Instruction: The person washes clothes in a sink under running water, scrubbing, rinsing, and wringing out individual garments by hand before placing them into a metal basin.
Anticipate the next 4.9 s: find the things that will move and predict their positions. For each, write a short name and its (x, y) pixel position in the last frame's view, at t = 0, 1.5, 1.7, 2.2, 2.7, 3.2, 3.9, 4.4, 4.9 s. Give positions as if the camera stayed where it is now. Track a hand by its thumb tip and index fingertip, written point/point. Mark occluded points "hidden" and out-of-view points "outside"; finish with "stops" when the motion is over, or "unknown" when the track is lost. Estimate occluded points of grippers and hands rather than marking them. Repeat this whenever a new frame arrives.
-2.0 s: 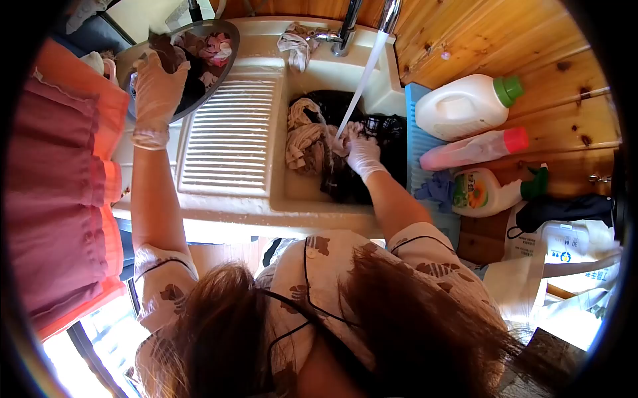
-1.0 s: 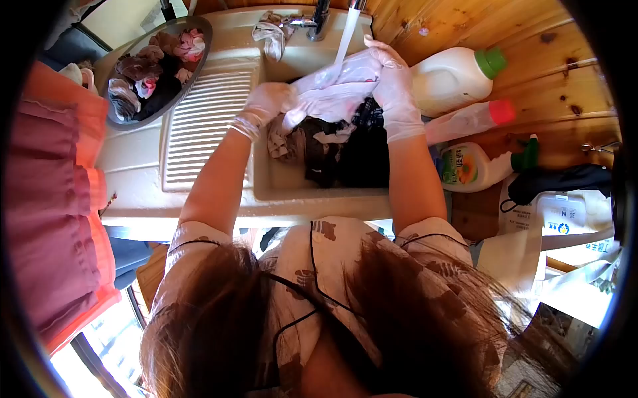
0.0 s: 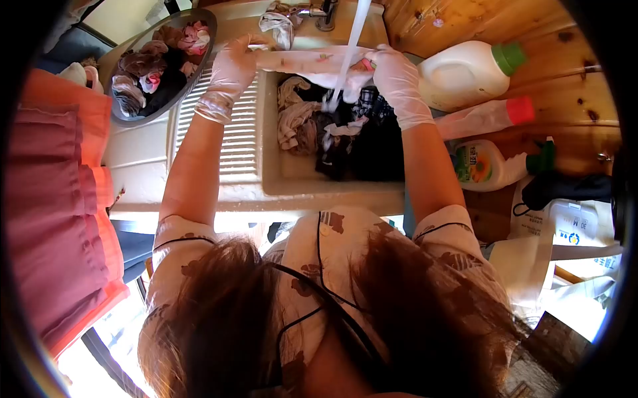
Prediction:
pink floral underwear: (317, 65) (271, 92) (281, 100) (295, 90) (326, 83) (328, 77) (325, 71) (291, 89) (303, 119)
left hand: (258, 46)/(258, 41) (261, 54)/(272, 50) (280, 52)/(292, 54) (316, 38)/(325, 44) (296, 62)/(309, 60) (344, 72)/(341, 73) (327, 91)/(343, 92) (303, 103)/(305, 98) (298, 131)/(297, 131)
right hand: (375, 56)/(370, 51) (326, 152)/(329, 150) (341, 169)/(343, 162) (343, 99)/(345, 83) (351, 72)/(345, 59) (325, 53)/(331, 58) (331, 48)/(328, 47) (315, 94)/(292, 76) (303, 128)/(307, 123)

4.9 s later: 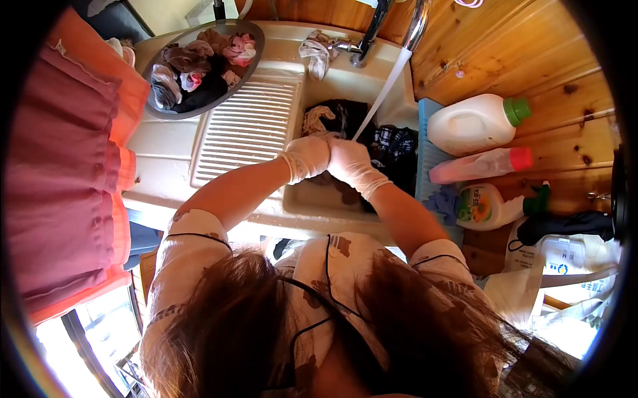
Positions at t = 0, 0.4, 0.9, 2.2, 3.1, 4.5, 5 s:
pink floral underwear: (328, 147) (320, 155) (219, 49) (229, 67) stops
navy underwear: hidden hidden (354, 147) (380, 119) (354, 105) (351, 128) (338, 130)
left hand: (324, 157)/(322, 157) (318, 140)/(312, 139) (246, 68)/(235, 51) (386, 118)/(381, 108) (343, 69)/(347, 56) (336, 114)/(352, 119) (337, 127)/(348, 128)
right hand: (329, 156)/(332, 151) (318, 159)/(316, 152) (356, 140)/(361, 138) (403, 76)/(402, 67) (380, 131)/(381, 114) (340, 128)/(344, 128) (333, 129)/(341, 136)

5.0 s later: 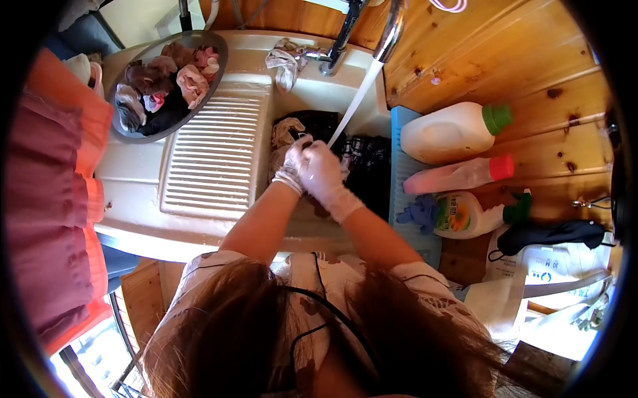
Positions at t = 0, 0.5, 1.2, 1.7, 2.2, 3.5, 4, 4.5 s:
navy underwear: (307, 144) (321, 137) (334, 108) (358, 106) (334, 118) (332, 153) (315, 162) (155, 80)
left hand: (306, 141)/(317, 141) (295, 142)/(295, 149) (321, 128)/(300, 102) (326, 102)/(330, 98) (323, 133)/(315, 95) (354, 172)/(350, 175) (311, 169)/(307, 162) (165, 93)/(131, 71)
right hand: (301, 146)/(310, 153) (331, 126)/(328, 109) (346, 102)/(341, 85) (401, 106)/(398, 96) (350, 131)/(352, 105) (313, 141)/(325, 135) (314, 146)/(321, 149) (321, 173)/(326, 156)

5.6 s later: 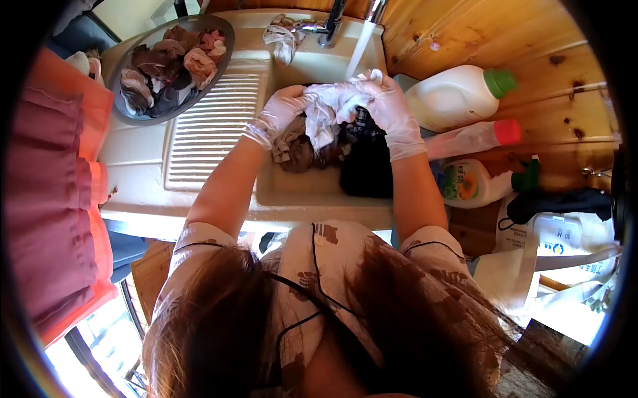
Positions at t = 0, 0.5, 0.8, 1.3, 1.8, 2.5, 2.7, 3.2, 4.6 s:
pale blue-white underwear: (327, 109) (333, 89) (330, 109) (331, 105) (319, 103) (325, 96) (317, 100) (336, 105) (331, 87)
small pale pink cloth: (367, 85) (364, 119) (368, 116) (357, 120) (340, 154) (342, 95) hidden hidden hidden
left hand: (314, 96)/(316, 97) (313, 54)/(326, 53) (348, 65)/(355, 66) (341, 68)/(347, 63) (335, 81)/(335, 86) (298, 73)/(325, 78) (305, 70)/(328, 72) (306, 66)/(315, 69) (313, 85)/(310, 103)
right hand: (359, 82)/(361, 79) (365, 98)/(367, 101) (369, 91)/(361, 99) (358, 102)/(352, 111) (340, 147)/(347, 151) (342, 91)/(335, 84) (320, 104)/(316, 94) (351, 86)/(345, 92) (332, 61)/(328, 66)

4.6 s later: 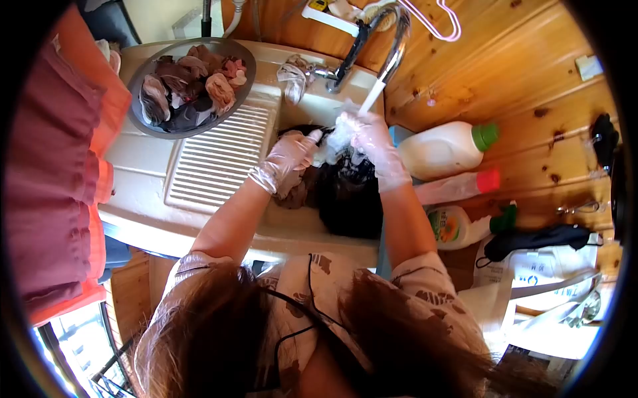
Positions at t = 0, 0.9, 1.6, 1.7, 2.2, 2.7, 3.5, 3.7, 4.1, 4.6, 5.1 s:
pale blue-white underwear: (338, 134) (342, 125) (320, 153) (321, 150) (318, 148) (323, 147) (324, 159) (315, 135) (177, 76) (166, 89) (166, 89)
small pale pink cloth: hidden hidden hidden hidden hidden hidden hidden hidden hidden (313, 157) (333, 121)
left hand: (322, 130)/(316, 145) (340, 114)/(343, 113) (311, 121)/(326, 131) (317, 124)/(328, 134) (320, 136)/(330, 137) (322, 124)/(344, 124) (325, 148)/(325, 163) (322, 126)/(320, 149) (206, 72)/(189, 54) (280, 111)/(275, 109) (317, 128)/(337, 131)
right hand: (343, 111)/(338, 114) (381, 113)/(368, 108) (312, 154)/(319, 137) (308, 150)/(318, 143) (312, 130)/(321, 138) (321, 131)/(327, 132) (329, 154)/(317, 157) (317, 133)/(306, 135) (273, 186)/(272, 170) (319, 149)/(321, 145) (322, 129)/(328, 123)

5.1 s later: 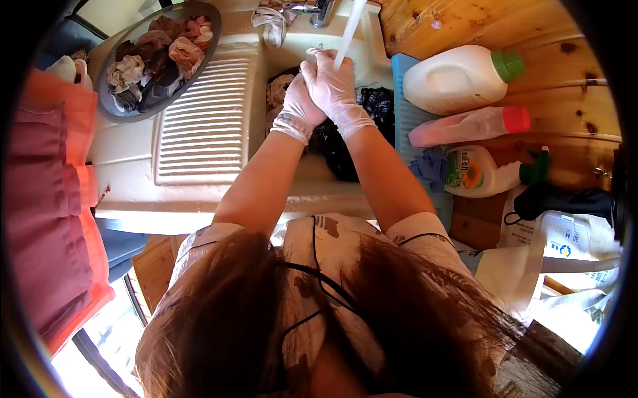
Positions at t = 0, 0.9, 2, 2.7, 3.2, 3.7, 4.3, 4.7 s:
small pale pink cloth: (317, 56) (331, 73) (186, 17) (150, 53) stops
pinkish white underwear: hidden hidden (313, 102) (311, 98) (325, 82) (317, 90) (307, 72) (303, 73)
left hand: (303, 67)/(327, 67) (325, 63)/(332, 54) (209, 14)/outside (316, 90)/(309, 74) (279, 72)/(282, 67) (340, 40)/(349, 34) (259, 19)/(265, 18) (265, 1)/(276, 2)
right hand: (305, 66)/(312, 59) (336, 60)/(347, 51) (308, 116)/(310, 103) (325, 65)/(321, 69) (385, 60)/(379, 64) (337, 71)/(338, 45) (346, 71)/(345, 70) (345, 134)/(356, 126)

